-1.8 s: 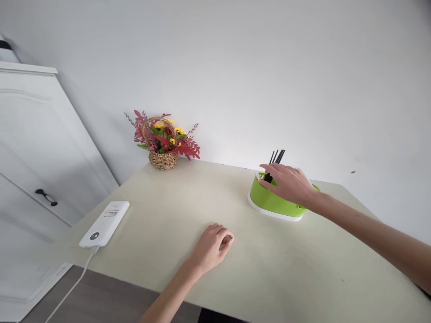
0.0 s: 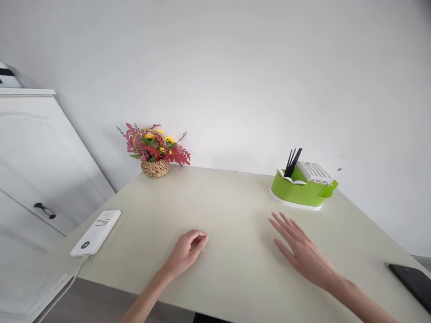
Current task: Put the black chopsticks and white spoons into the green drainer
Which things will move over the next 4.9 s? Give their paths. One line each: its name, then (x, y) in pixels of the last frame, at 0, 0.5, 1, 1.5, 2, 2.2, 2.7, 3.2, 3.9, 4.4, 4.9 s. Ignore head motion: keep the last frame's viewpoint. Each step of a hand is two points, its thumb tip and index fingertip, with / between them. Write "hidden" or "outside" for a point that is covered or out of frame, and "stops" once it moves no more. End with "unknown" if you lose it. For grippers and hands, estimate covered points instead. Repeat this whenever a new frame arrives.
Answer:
green drainer basket: (302, 188) (302, 188) (302, 188) (302, 188) (302, 188) (302, 188) (302, 188) (302, 188) (304, 189) (291, 193) (256, 202)
left hand: (209, 239)/(209, 247) (201, 244)/(201, 252) (199, 245)/(199, 253) (200, 243)/(201, 250) (201, 245)/(201, 252) stops
right hand: (278, 240)/(272, 217) (272, 257)/(271, 236) (271, 262)/(271, 241) (273, 261)/(277, 241) (274, 262)/(279, 243) (274, 263)/(279, 242) (274, 263)/(280, 243) (277, 264)/(282, 244) (313, 209)/(329, 195) (299, 216)/(304, 199) (267, 229)/(268, 209)

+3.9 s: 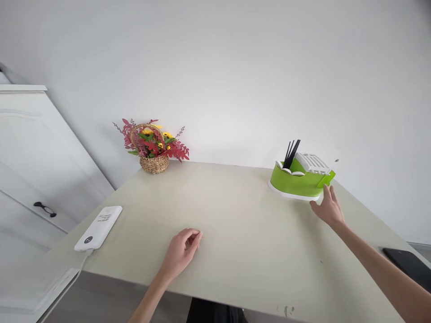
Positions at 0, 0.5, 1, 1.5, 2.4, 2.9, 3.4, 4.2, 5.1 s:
green drainer basket: (300, 179) (288, 184) (254, 193) (251, 198) stops
bunch of white spoons: (288, 170) (288, 170) (288, 170) (288, 170) (288, 170) (288, 170) (288, 170) (288, 170) (232, 192)
bunch of black chopsticks: (291, 155) (291, 155) (291, 155) (291, 155) (236, 173) (194, 154) (153, 223) (150, 228) (150, 227)
left hand: (202, 235)/(202, 244) (202, 235)/(202, 244) (202, 235)/(202, 244) (196, 194)/(198, 199) (245, 153)/(243, 162) (170, 141)/(171, 139) (172, 188)/(169, 191) (170, 197)/(169, 197) (242, 196)/(234, 190)
right hand: (309, 199)/(324, 185) (295, 206)/(300, 189) (264, 219)/(266, 199) (275, 230)/(279, 207) (277, 231)/(283, 212) (279, 232)/(283, 214) (277, 236)/(282, 218) stops

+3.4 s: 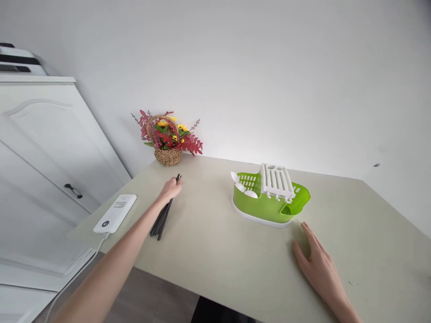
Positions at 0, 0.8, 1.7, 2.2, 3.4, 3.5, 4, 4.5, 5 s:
bunch of white spoons: (241, 187) (241, 187) (249, 189) (251, 184) (222, 149) (213, 153) (182, 209) (181, 217) (188, 215)
left hand: (184, 180)/(181, 183) (181, 189)/(180, 188) (258, 196)/(249, 188) (262, 190)/(250, 184) (216, 122)/(213, 134) (209, 126)/(205, 139) (197, 188)/(188, 196) (197, 195)/(190, 202) (200, 192)/(196, 199)

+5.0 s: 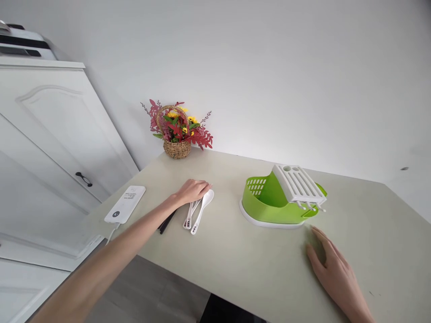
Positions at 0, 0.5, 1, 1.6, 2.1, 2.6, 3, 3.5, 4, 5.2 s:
green drainer basket: (281, 199) (281, 199) (276, 199) (236, 173) (212, 166) (209, 163) stops
bunch of black chopsticks: (166, 222) (166, 222) (166, 222) (166, 222) (166, 222) (166, 222) (177, 203) (175, 202) (174, 193) (264, 224)
left hand: (210, 186)/(205, 192) (210, 195)/(212, 201) (224, 248)/(223, 261) (222, 250)/(223, 261) (222, 248)/(224, 259) (222, 250)/(224, 264) (174, 216)/(172, 212) (172, 214)/(166, 213) (169, 213)/(166, 205) (251, 248)/(258, 235)
right hand: (309, 246)/(311, 229) (307, 235)/(329, 212) (292, 222)/(299, 205) (239, 189)/(250, 188) (214, 177)/(225, 177) (252, 216)/(256, 199) (277, 247)/(276, 224) (281, 261)/(283, 235) (282, 260)/(282, 234) (283, 258)/(283, 234)

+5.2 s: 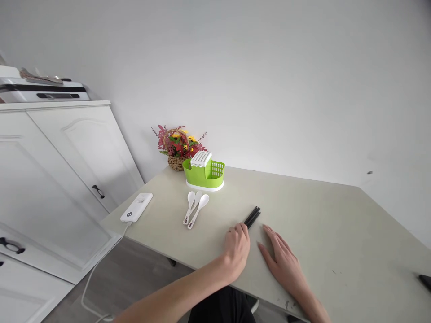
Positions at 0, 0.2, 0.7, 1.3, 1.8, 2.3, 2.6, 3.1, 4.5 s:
green drainer basket: (204, 173) (204, 173) (204, 173) (204, 173) (204, 173) (204, 173) (204, 173) (204, 173) (249, 178)
bunch of white spoons: (195, 206) (195, 206) (197, 202) (203, 201) (250, 210) (283, 228) (284, 228) (286, 231) (279, 241)
bunch of black chopsticks: (249, 221) (251, 222) (247, 234) stops
left hand: (238, 240)/(245, 231) (241, 241)/(243, 232) (202, 213)/(192, 210) (199, 212)/(200, 210) (245, 222)/(242, 223) (268, 244)/(272, 235) (270, 249)/(277, 239) (273, 256)/(278, 242) (264, 178)/(258, 164)
right hand: (263, 246)/(264, 228) (263, 246)/(264, 228) (263, 246)/(264, 227) (264, 247)/(264, 228) (273, 240)/(278, 225) (289, 235)/(297, 222) (286, 233)/(297, 223) (288, 235)/(295, 225) (305, 256)/(310, 242)

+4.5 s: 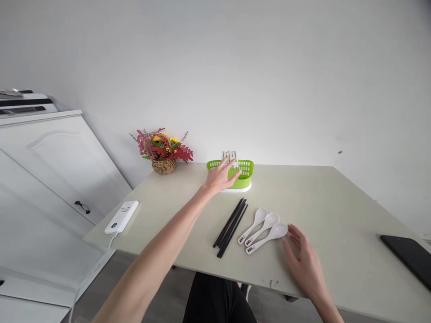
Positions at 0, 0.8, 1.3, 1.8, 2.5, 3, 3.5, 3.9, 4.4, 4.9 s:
green drainer basket: (231, 174) (266, 183) stops
pair of black chopsticks: hidden hidden hidden (228, 218) (225, 220) (226, 218) (222, 218) (220, 218) (220, 219) (194, 216)
left hand: (242, 172)/(236, 159) (270, 187)/(273, 170) (249, 187)/(252, 174) (224, 227)/(221, 223) (220, 230)/(218, 228) (212, 246)/(221, 232) (212, 235)/(217, 230) (209, 231)/(215, 231) (210, 231)/(211, 238) (193, 228)/(197, 232)
right hand: (284, 239)/(289, 226) (284, 238)/(288, 226) (284, 239)/(287, 226) (283, 239)/(286, 227) (283, 241)/(287, 228) (285, 244)/(288, 230) (285, 243)/(287, 229) (286, 243)/(290, 229) (239, 216)/(240, 205) (186, 204)/(191, 212)

